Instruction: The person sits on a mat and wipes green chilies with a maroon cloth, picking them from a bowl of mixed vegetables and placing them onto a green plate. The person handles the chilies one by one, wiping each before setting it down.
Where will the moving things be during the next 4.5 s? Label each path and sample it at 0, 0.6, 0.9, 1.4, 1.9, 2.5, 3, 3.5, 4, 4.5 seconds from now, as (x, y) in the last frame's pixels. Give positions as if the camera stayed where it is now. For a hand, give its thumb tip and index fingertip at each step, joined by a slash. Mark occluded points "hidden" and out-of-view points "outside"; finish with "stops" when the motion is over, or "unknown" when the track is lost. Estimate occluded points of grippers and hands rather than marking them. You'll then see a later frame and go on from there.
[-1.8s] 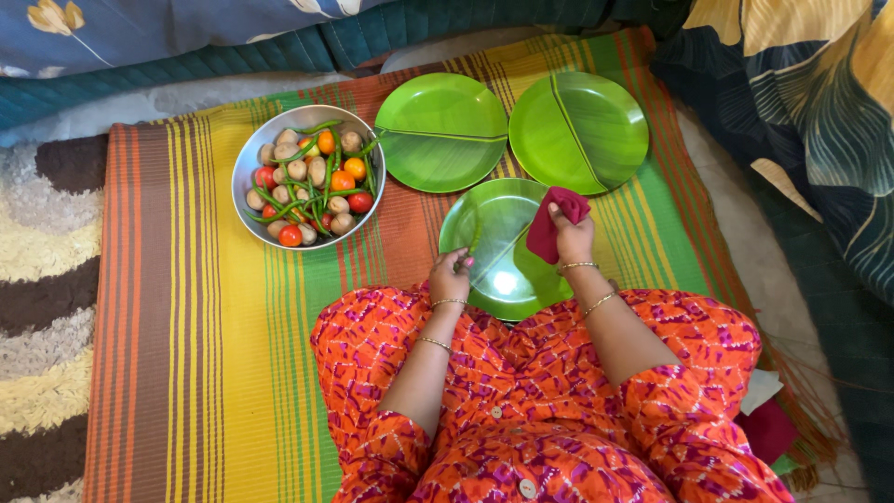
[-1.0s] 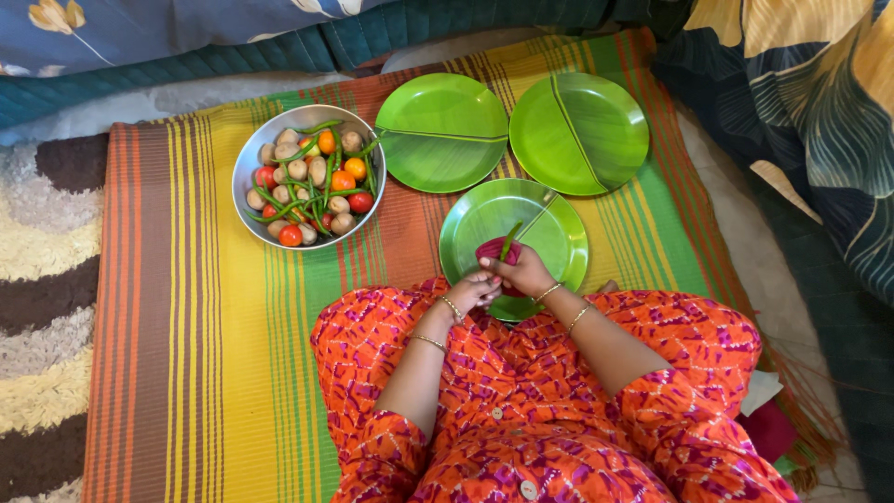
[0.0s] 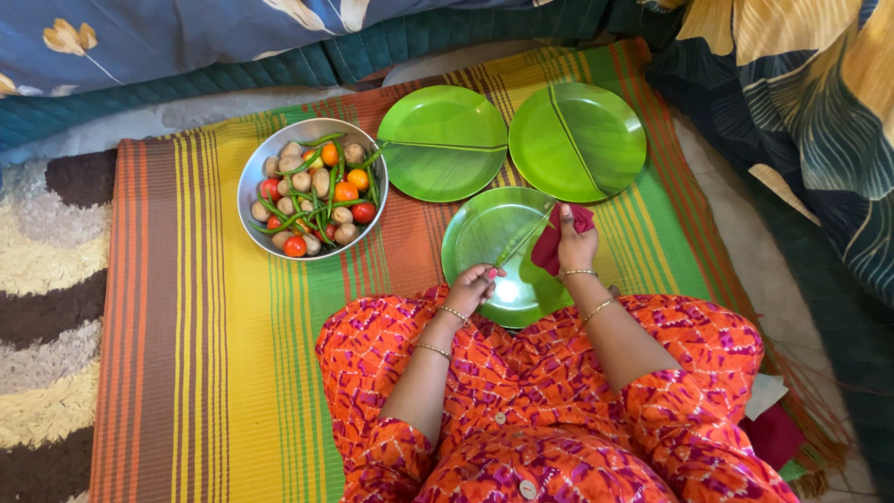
maroon cloth: (557, 238) (498, 262) (506, 257) (538, 239) (541, 237) (510, 265) (551, 237) (507, 255) (514, 253) (533, 234)
curved green chili: (517, 245) (505, 250) (506, 247) (503, 244) (455, 218) (511, 239) (480, 236) (511, 235) stops
left hand: (495, 272)/(504, 277) (486, 276)/(483, 272) (489, 272)/(486, 269) (479, 262)/(474, 259) (463, 250)/(463, 247) (499, 280)/(496, 279) (464, 254)/(463, 251) (492, 271)/(498, 275) stops
right hand: (565, 207)/(561, 215) (484, 267)/(490, 251) (494, 251)/(502, 241) (528, 224)/(535, 217) (536, 222)/(540, 217) (495, 258)/(505, 251) (551, 213)/(554, 210) (505, 256)/(502, 241) (507, 242)/(507, 236) (539, 212)/(537, 209)

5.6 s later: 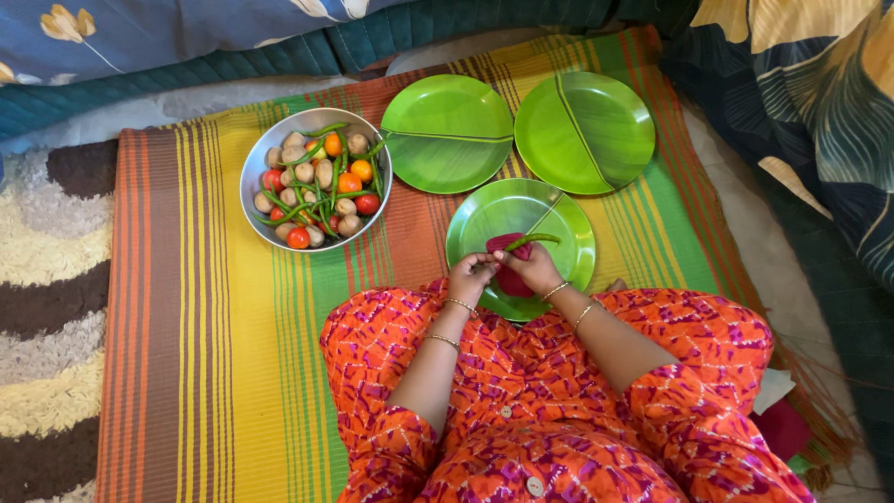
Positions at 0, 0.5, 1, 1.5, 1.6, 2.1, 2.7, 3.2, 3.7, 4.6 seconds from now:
maroon cloth: (510, 261) (513, 262) (536, 246) (523, 249) (521, 250) (524, 249) (541, 241) (559, 231) (511, 265) (519, 246)
curved green chili: (527, 240) (518, 241) (528, 249) (515, 256) (514, 256) (517, 248) (519, 243) (484, 230) (509, 238) (504, 232)
left hand: (497, 265)/(496, 260) (498, 269)/(497, 260) (514, 282)/(516, 272) (498, 263)/(515, 270) (504, 269)/(514, 272) (504, 273)/(507, 269) (502, 272)/(493, 261) (485, 260)/(474, 248) (498, 276)/(498, 264) (488, 259)/(489, 250)
right hand: (500, 255)/(499, 249) (501, 252)/(508, 250) (529, 228)/(534, 227) (519, 232)/(520, 230) (515, 235)/(515, 234) (518, 233)/(519, 229) (539, 219)/(540, 217) (567, 203)/(566, 204) (496, 260)/(503, 251) (523, 229)/(523, 218)

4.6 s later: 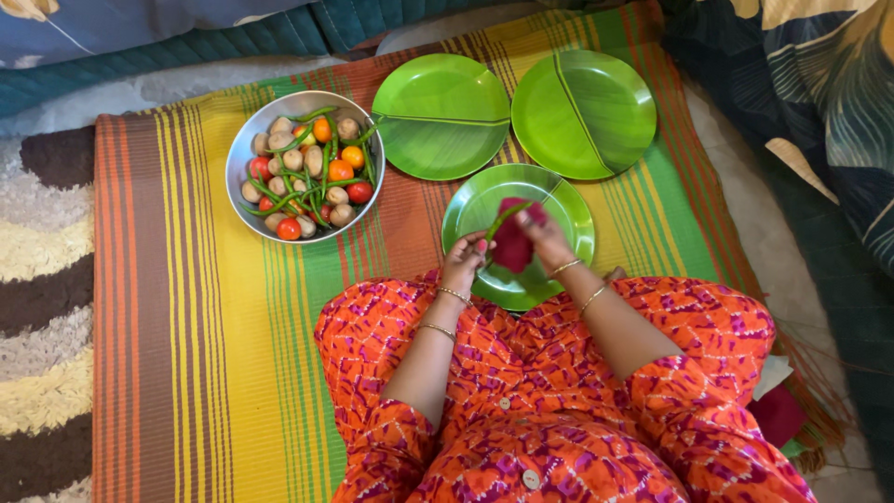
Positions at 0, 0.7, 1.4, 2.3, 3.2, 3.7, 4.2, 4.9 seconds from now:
maroon cloth: (515, 233) (524, 233) (567, 211) (499, 224) (555, 191) (512, 228) (523, 215) (554, 189)
curved green chili: (500, 219) (523, 248) (494, 225) (489, 217) (517, 227) (467, 214) (492, 252) (473, 219)
left hand: (484, 247)/(485, 237) (510, 270)/(520, 266) (498, 254)/(498, 254) (492, 253)/(488, 245) (488, 254)/(488, 246) (463, 234)/(471, 235) (489, 243)/(495, 256) (470, 239)/(473, 242)
right hand: (520, 216)/(519, 204) (525, 209)/(523, 207) (595, 181)/(592, 183) (501, 253)/(497, 234) (540, 196)/(546, 194) (505, 237)/(496, 212) (513, 222)/(518, 208) (544, 189)/(548, 184)

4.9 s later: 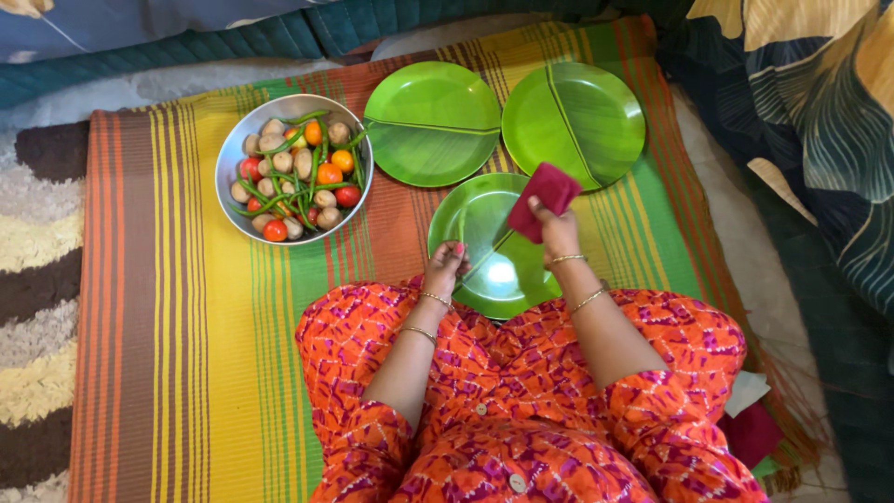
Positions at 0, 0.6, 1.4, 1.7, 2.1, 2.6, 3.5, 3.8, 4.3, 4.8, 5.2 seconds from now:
maroon cloth: (542, 200) (486, 238) (535, 211) (480, 258) (505, 227) (580, 177) (578, 185) (576, 182) (564, 195) (545, 212) (541, 217)
curved green chili: (462, 226) (482, 229) (460, 223) (465, 220) (472, 215) (481, 209) (517, 129) (521, 138) stops
left hand: (460, 246)/(463, 250) (471, 264)/(469, 254) (458, 254)/(458, 243) (472, 258)/(477, 246) (480, 254)/(485, 264) (475, 230)/(482, 233) (534, 157)/(524, 161) (513, 181)/(509, 176) (331, 217)/(316, 211) (324, 205)/(307, 202) (322, 205)/(313, 206)
right hand: (532, 199)/(536, 195) (476, 255)/(483, 240) (524, 209)/(528, 202) (476, 266)/(473, 248) (494, 232)/(499, 227) (573, 168)/(581, 162) (574, 175)/(583, 170) (569, 174)/(579, 169) (551, 193)/(564, 182) (532, 218)/(544, 210) (527, 222)/(538, 214)

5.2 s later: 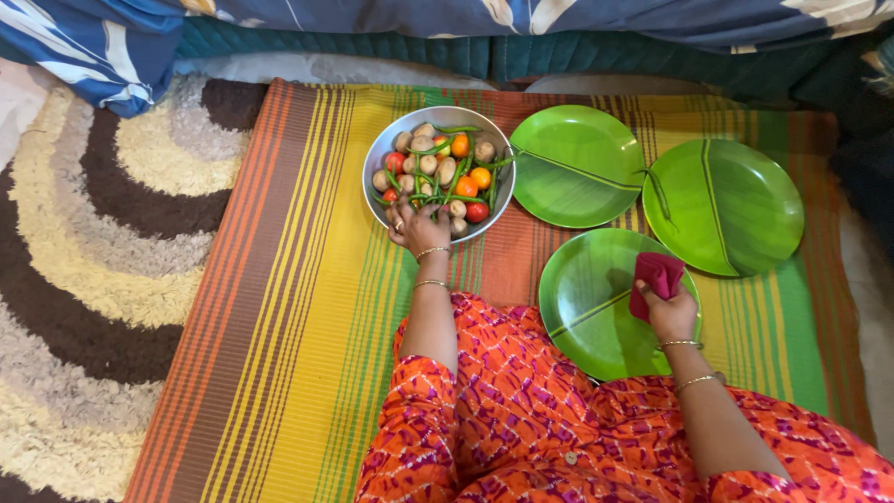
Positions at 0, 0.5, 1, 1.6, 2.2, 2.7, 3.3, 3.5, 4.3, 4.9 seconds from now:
maroon cloth: (655, 282) (642, 286) (612, 324) (655, 299) (612, 301) (593, 302) (573, 328) (594, 304) (592, 309) (674, 293)
straight green chili: (419, 204) (439, 208) (584, 280) (677, 254) (629, 260) (605, 261) (562, 306) (550, 282) (592, 294) (571, 278)
long green chili: hidden (484, 200) (536, 250) (536, 250) (522, 243) (454, 205) (445, 204) stops
left hand: (446, 209)/(438, 208) (476, 223)/(472, 219) (580, 332)/(575, 330) (527, 274)/(525, 255) (521, 251)/(530, 243) (438, 195)/(430, 185) (548, 305)/(560, 299) (535, 290)/(528, 290) (566, 307)/(574, 329) (562, 298)/(567, 312)
right hand: (640, 283)/(652, 279) (634, 282)/(633, 268) (610, 322)/(596, 304) (647, 294)/(645, 280) (600, 312)/(611, 299) (585, 317)/(596, 306) (592, 338)/(584, 316) (604, 316)/(608, 302) (580, 310)/(579, 312) (667, 279)/(670, 278)

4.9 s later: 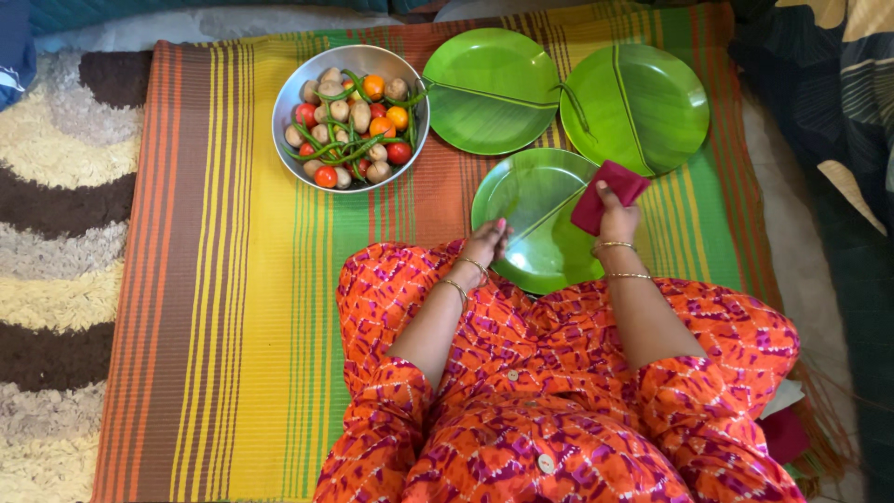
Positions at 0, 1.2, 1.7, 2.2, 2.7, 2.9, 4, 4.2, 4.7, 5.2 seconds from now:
maroon cloth: (608, 196) (593, 197) (529, 237) (582, 196) (600, 136) (582, 108) (573, 169) (531, 203) (598, 231) (583, 287)
straight green chili: (510, 198) (523, 210) (543, 198) (540, 220) (507, 188) (502, 188) (510, 193) (508, 200) (559, 258) (484, 220)
left hand: (503, 220)/(511, 233) (509, 225)/(514, 228) (515, 238)/(522, 229) (523, 230)/(526, 246) (500, 212)/(508, 223) (498, 214)/(507, 223) (509, 212)/(520, 219) (527, 234)/(525, 225) (535, 283)/(531, 279) (482, 260)/(494, 258)
right hand: (598, 183)/(603, 182) (583, 186)/(589, 184) (521, 236)/(516, 225) (574, 188)/(579, 189) (595, 123)/(596, 120) (575, 104)/(586, 99) (570, 154)/(570, 153) (513, 227)/(519, 215) (584, 226)/(592, 220) (571, 304)/(561, 254)

